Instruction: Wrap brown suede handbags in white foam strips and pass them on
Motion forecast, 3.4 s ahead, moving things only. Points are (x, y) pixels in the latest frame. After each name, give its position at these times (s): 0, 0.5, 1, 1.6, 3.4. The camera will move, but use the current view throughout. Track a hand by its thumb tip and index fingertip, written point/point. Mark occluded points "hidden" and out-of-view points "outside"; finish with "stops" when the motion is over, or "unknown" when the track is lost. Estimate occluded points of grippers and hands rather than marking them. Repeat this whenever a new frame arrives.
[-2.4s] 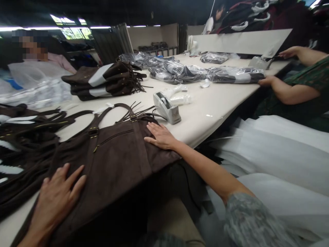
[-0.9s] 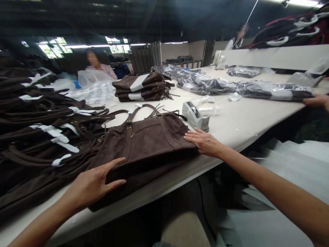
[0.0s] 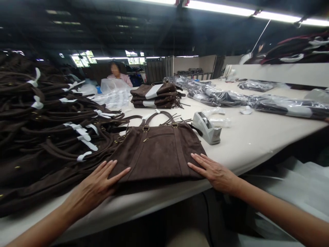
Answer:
left hand: (115, 183)/(127, 170) (118, 200)/(122, 172) (115, 162)/(112, 170) (131, 173)/(135, 159) (128, 169)/(134, 158)
right hand: (206, 174)/(189, 165) (187, 152)/(192, 157) (181, 158)/(188, 144) (187, 153)/(195, 141) (179, 133)/(185, 126)

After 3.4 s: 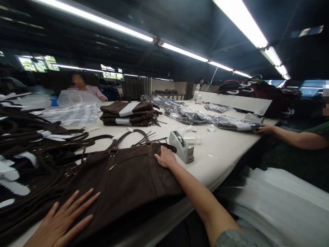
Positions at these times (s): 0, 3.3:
right hand: (156, 155)/(163, 147) outside

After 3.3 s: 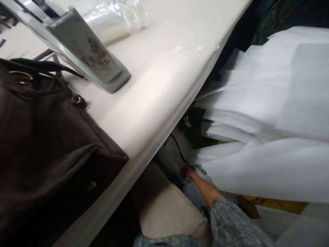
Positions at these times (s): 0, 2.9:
brown suede handbag: (33, 158) outside
right hand: (182, 167)/(184, 168) outside/(54, 237)

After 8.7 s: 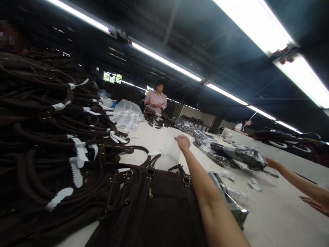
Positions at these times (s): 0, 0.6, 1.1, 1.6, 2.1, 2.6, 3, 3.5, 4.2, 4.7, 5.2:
white foam strip: (170, 150) (178, 149) (176, 210) (173, 233) (180, 226) (178, 237) outside outside outside outside (169, 246)
right hand: (176, 137)/(177, 139) (185, 136)/(185, 138) (184, 229)/(185, 234) outside outside outside unknown

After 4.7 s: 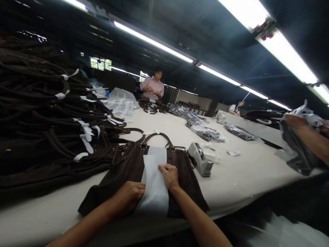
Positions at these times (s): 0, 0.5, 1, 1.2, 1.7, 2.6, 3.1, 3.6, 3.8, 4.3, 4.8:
left hand: (144, 195)/(141, 206) (155, 172)/(149, 178) (157, 169)/(152, 174) (157, 166)/(152, 170) (154, 166)/(150, 174) (150, 164)/(150, 169) (150, 163)/(149, 164) (165, 173)/(163, 161) stops
right hand: (160, 165)/(164, 174) (163, 165)/(164, 168) (165, 175)/(167, 177) (167, 180)/(168, 179) (169, 184)/(169, 180) (163, 165)/(167, 163) (164, 159)/(167, 163) (163, 159)/(166, 162) (175, 156)/(176, 154) (206, 156)/(207, 160) (212, 156)/(213, 161)

